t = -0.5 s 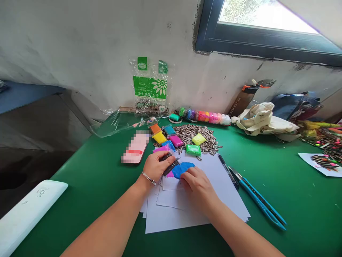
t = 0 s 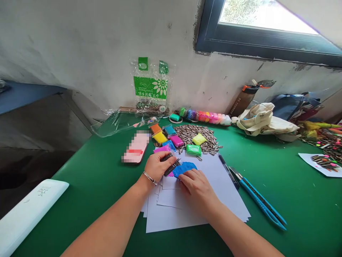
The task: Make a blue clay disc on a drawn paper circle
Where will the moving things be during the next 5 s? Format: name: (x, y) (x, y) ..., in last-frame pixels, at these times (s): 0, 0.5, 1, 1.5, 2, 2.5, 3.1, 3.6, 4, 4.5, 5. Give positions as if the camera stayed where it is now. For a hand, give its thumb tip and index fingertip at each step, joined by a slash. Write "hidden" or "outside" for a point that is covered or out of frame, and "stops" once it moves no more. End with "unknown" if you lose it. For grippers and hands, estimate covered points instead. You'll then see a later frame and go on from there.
right hand: (183, 180)/(179, 181) (187, 179)/(183, 185) (189, 182)/(181, 184) (190, 183)/(180, 183) (192, 178)/(181, 176) (188, 183)/(178, 183) (190, 184)/(182, 187) (192, 183)/(183, 185) (199, 177)/(189, 178) (202, 180)/(190, 177) (198, 181)/(189, 180)

